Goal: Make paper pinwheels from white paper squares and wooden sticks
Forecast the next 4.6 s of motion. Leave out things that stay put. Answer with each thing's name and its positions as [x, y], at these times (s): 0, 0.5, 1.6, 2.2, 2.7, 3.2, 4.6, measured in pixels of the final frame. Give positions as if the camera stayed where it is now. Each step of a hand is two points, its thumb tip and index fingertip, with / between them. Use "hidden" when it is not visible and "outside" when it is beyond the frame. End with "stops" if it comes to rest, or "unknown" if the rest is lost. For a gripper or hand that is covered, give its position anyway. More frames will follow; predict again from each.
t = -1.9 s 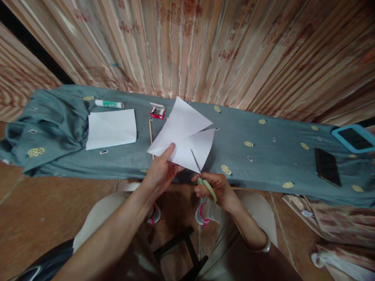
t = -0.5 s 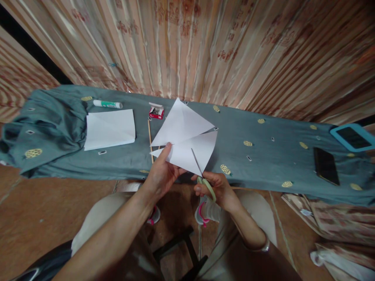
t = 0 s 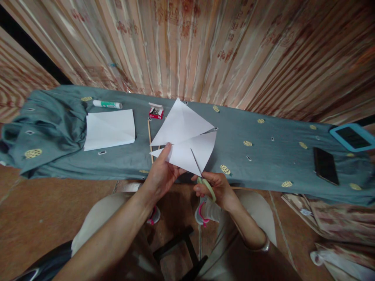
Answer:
white paper square with diagonal cuts: [185, 138] [174, 135] [204, 155] [182, 143] [187, 147] [188, 146] [178, 140]
green-handled scissors: [203, 178] [206, 184] [233, 158] [204, 183] [202, 184] [204, 183] [209, 185]
left hand: [172, 144]/[181, 142] [161, 136]/[165, 133] [190, 158]/[196, 156] [177, 148]/[172, 143] [183, 153]/[175, 148] [182, 153]/[177, 147] [174, 145]/[169, 141]
right hand: [191, 190]/[192, 184] [199, 202]/[200, 195] [217, 158]/[220, 153] [194, 202]/[197, 194] [192, 199]/[193, 191] [193, 196]/[193, 190] [201, 201]/[202, 185]

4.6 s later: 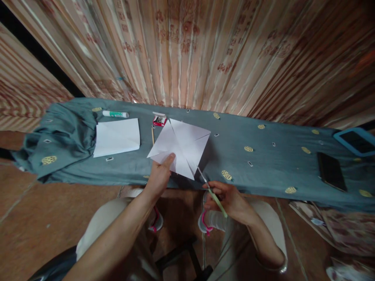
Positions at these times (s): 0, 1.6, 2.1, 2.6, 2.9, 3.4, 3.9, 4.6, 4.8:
white paper square with diagonal cuts: [179, 147] hidden hidden [194, 148] [189, 153] stops
green-handled scissors: [210, 190] [242, 153] stops
green and white glue stick: [115, 114] [112, 115] [107, 110] [189, 151] [209, 160] [204, 162] [207, 151] [211, 140] [207, 141]
white glue stick cap: [106, 113] [103, 114] [96, 107] [179, 140] [196, 159] [192, 166] stops
right hand: [202, 206]/[203, 190] [112, 120]/[114, 116] [98, 106]/[103, 108] [189, 149]/[185, 152] [205, 165]/[203, 161] [206, 165]/[201, 163] unknown

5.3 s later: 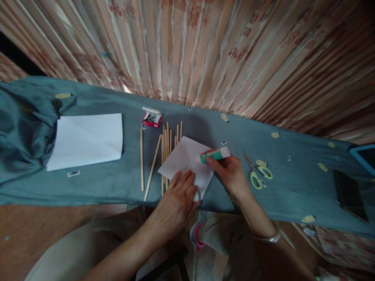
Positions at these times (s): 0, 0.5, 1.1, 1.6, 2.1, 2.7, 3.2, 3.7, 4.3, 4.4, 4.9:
green and white glue stick: [214, 155] [201, 159] [201, 159] [200, 159] [200, 158] [200, 157] [201, 156] [228, 150] [210, 173] [210, 173] [203, 180]
left hand: [198, 200]/[198, 192] [197, 201]/[198, 193] [199, 202]/[199, 191] [199, 201]/[200, 191] [199, 201]/[200, 192] [199, 201]/[200, 192] [199, 201]/[200, 193] [201, 202]/[201, 193] [196, 194]/[193, 178] [196, 194]/[194, 179] [194, 196]/[196, 185]
right hand: [206, 158]/[206, 155] [193, 164]/[194, 160] [194, 166]/[194, 162] [193, 166]/[193, 163] [193, 165]/[193, 162] [193, 165]/[193, 161] [193, 165]/[194, 160] [220, 152]/[215, 151] [212, 179]/[208, 170] [210, 181]/[208, 171] [201, 190]/[202, 177]

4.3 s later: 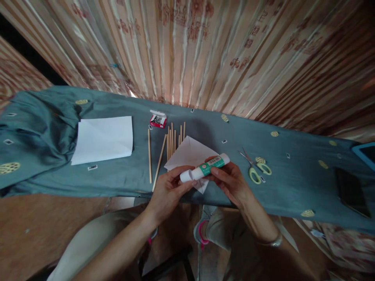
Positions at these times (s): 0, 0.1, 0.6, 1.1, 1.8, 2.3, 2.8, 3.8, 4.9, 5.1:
green and white glue stick: [210, 165] [211, 166] [205, 171] [194, 171] [167, 173] [117, 104] [113, 111] [120, 111] stops
white glue stick cap: [186, 176] [186, 178] [187, 180] [179, 179] [153, 170] [109, 104] [105, 109] [109, 109] stops
left hand: [199, 182]/[196, 170] [198, 183]/[197, 171] [197, 185]/[198, 176] [184, 182]/[187, 171] [156, 179]/[154, 154] [183, 190]/[194, 171] [185, 188]/[197, 180] [194, 197]/[199, 174] [196, 198]/[199, 177] [196, 197]/[199, 177]
right hand: [211, 169]/[209, 163] [210, 171]/[209, 163] [202, 178]/[204, 169] [188, 176]/[189, 169] [159, 183]/[156, 178] [113, 107]/[117, 106] [105, 108]/[111, 108] [194, 140]/[191, 136] [190, 135]/[187, 136] [189, 134]/[185, 137]

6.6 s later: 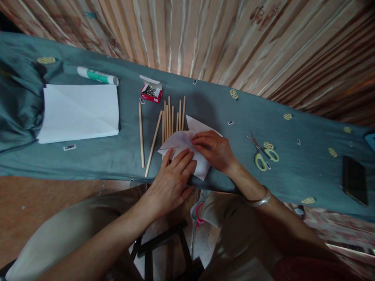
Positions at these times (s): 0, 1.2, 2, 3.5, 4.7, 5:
white paper square with diagonal cuts: [190, 144] [189, 144] [194, 145] [190, 149] [208, 141] [215, 139]
left hand: [192, 184]/[197, 164] [193, 184]/[197, 163] [191, 180]/[193, 158] [157, 154]/[163, 144] [171, 155]/[173, 151] [183, 157]/[187, 154]
right hand: [194, 144]/[190, 147] [194, 149]/[187, 148] [203, 149]/[193, 144] [199, 151]/[189, 147] [218, 164]/[211, 164] [201, 162]/[194, 157]

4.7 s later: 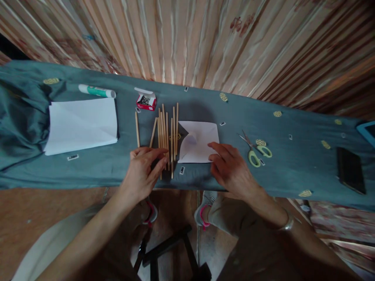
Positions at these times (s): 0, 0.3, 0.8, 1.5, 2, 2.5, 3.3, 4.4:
white paper square with diagonal cuts: [197, 142] [201, 140] [209, 146] [210, 146] [207, 145] stops
left hand: [167, 158]/[169, 154] [177, 159]/[182, 156] [188, 152]/[193, 144] [198, 156]/[205, 149] [198, 156]/[207, 150] [200, 157]/[208, 152] [201, 157]/[210, 154] [198, 156]/[207, 148]
right hand: [212, 164]/[206, 164] [195, 162]/[189, 159] [202, 173]/[198, 174] [213, 171]/[208, 171] [213, 154]/[211, 156] [212, 153]/[211, 156] [212, 151]/[211, 153] [212, 152]/[205, 150]

